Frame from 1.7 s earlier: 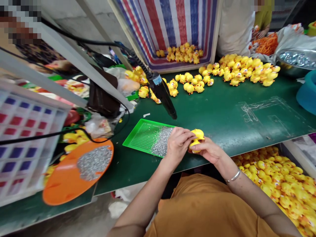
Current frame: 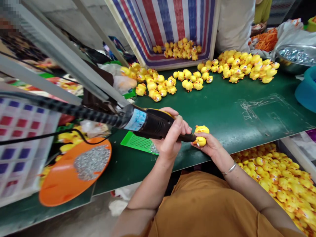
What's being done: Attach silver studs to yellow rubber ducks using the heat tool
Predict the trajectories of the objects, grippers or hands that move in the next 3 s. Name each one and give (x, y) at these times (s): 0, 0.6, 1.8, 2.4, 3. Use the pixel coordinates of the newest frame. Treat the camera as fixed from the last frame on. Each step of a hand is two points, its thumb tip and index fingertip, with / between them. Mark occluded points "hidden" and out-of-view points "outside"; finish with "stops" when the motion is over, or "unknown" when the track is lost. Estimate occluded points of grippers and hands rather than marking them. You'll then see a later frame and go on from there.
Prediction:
black corded electric tool: hidden hidden hidden (171, 123) (179, 106)
right hand: (194, 134)/(196, 132) (193, 136)/(195, 133) (196, 133)/(198, 128) (190, 140)/(191, 138) (189, 139)/(190, 138)

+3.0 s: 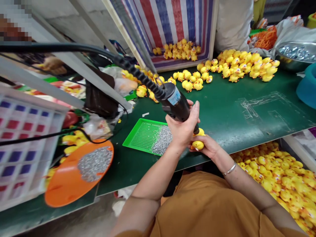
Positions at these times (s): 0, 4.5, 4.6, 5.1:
black corded electric tool: (178, 105) (149, 95) stops
bunch of yellow rubber ducks: (178, 83) (174, 91) (176, 95) (190, 109)
left hand: (201, 101)/(194, 105) (171, 73)/(167, 72) (174, 76)/(171, 74) (190, 90)/(191, 85)
right hand: (190, 139)/(190, 138) (185, 81)/(185, 73) (187, 84)/(188, 76) (205, 103)/(206, 93)

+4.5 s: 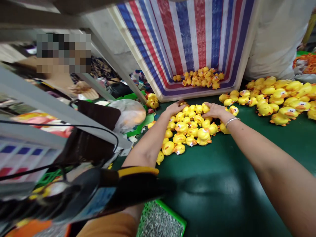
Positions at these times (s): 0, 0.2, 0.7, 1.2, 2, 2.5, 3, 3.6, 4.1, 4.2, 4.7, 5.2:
black corded electric tool: (121, 190) (121, 190) (121, 190) (121, 190) (121, 190) (121, 190) (121, 190) (121, 190) (121, 190) (121, 190) (99, 203) (43, 236)
yellow rubber duck: hidden hidden (240, 203) (245, 228) (245, 228) (245, 228) (245, 228) (237, 223) outside outside outside outside
bunch of yellow rubber ducks: (188, 127) (189, 133) (207, 166) (205, 173) (204, 173) (209, 167) (218, 174) (226, 177) stops
yellow rubber duck: (230, 115) (230, 115) (230, 115) (250, 131) (250, 147) stops
yellow rubber duck: (152, 125) (152, 125) (152, 125) (164, 130) hidden hidden hidden hidden hidden hidden hidden hidden
yellow rubber duck: hidden hidden hidden (269, 110) (263, 111) (266, 153) (280, 163) stops
left hand: (186, 105)/(183, 101) (189, 110)/(186, 106) (209, 138)/(210, 126) (169, 130)/(169, 127) (181, 133)/(183, 132) (183, 131)/(184, 130) (203, 143)/(203, 143) (140, 164)/(145, 154) unknown
right hand: (202, 117)/(204, 105) (205, 122)/(207, 110) (234, 167)/(235, 144) (245, 134)/(245, 122) (253, 116)/(258, 103) (257, 150)/(249, 140) (274, 192)/(266, 171) outside/(231, 218) unknown

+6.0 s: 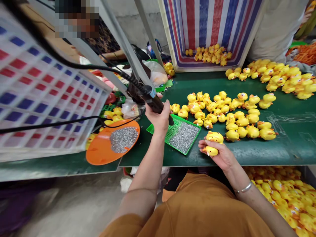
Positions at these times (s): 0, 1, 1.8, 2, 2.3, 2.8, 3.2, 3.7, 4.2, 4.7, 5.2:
black corded electric tool: (156, 103) (171, 111) (178, 116) (179, 116) (181, 119) (186, 120) (186, 121) (183, 121) (186, 122) (188, 123) (179, 125)
yellow rubber duck: (213, 144) (215, 145) (223, 144) (224, 145) (224, 146) (224, 147) (225, 148) (225, 148) (225, 149) (224, 148) (217, 137)
left hand: (170, 100)/(161, 98) (197, 108)/(186, 104) (207, 114)/(195, 110) (208, 115)/(194, 109) (209, 118)/(196, 111) (214, 119)/(201, 112) (213, 120)/(199, 114) (209, 120)/(197, 113) (212, 123)/(201, 116) (213, 123)/(202, 115) (213, 122)/(195, 113)
right hand: (206, 142)/(204, 139) (209, 143)/(207, 134) (218, 140)/(214, 137) (220, 141)/(215, 138) (219, 143)/(216, 139) (219, 143)/(216, 139) (219, 145)/(217, 140) (219, 145)/(217, 141) (219, 144)/(217, 141) (218, 144)/(216, 140) (211, 133)/(212, 133)

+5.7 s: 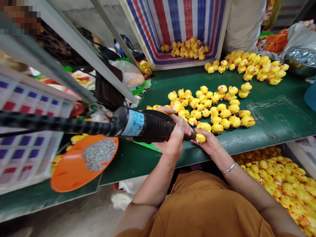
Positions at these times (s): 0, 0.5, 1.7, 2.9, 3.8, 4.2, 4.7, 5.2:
black corded electric tool: (153, 126) (175, 115) (117, 115) (146, 119) (157, 121) (158, 123) (157, 122) (153, 126)
yellow rubber duck: (202, 132) (202, 131) (200, 136) (202, 136) (203, 137) (203, 138) (203, 139) (201, 142)
left hand: (186, 118)/(173, 113) (196, 112)/(187, 113) (132, 108)/(120, 110) (175, 111)/(162, 110) (179, 114)/(168, 112) (179, 116)/(169, 113) (178, 116)/(168, 113) (187, 116)/(172, 113)
right hand: (195, 130)/(196, 130) (194, 130)/(195, 128) (191, 136)/(194, 134) (193, 136)/(193, 131) (195, 135)/(195, 131) (194, 135)/(195, 132) (195, 136)/(197, 131) (192, 141)/(193, 140)

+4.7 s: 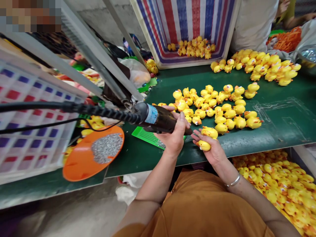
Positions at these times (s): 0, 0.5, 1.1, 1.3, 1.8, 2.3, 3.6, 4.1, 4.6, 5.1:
black corded electric tool: (162, 119) (159, 123) (182, 113) (183, 109) (183, 112) (134, 100) (142, 101) (131, 106) (127, 111) (122, 112)
yellow rubber duck: (207, 138) (204, 141) (204, 141) (204, 141) (203, 143) (218, 147) hidden hidden hidden hidden
yellow rubber duck: (221, 126) (221, 126) (221, 126) (221, 126) (221, 126) (221, 126) (209, 131) (206, 122) (213, 131) (205, 136)
left hand: (184, 113)/(173, 111) (193, 114)/(178, 111) (205, 110)/(194, 106) (206, 107)/(197, 105) (205, 112)/(195, 111) (182, 93)/(167, 94) (165, 97)/(156, 97) (154, 100)/(146, 99) (142, 104)/(132, 104) (140, 104)/(130, 104)
right hand: (199, 135)/(200, 130) (195, 140)/(197, 139) (195, 141)/(196, 139) (195, 140)/(195, 139) (194, 144)/(194, 142) (212, 153)/(212, 149) (218, 136)/(209, 129) (201, 126)/(214, 117) (210, 131)/(207, 128) (200, 137)/(199, 134)

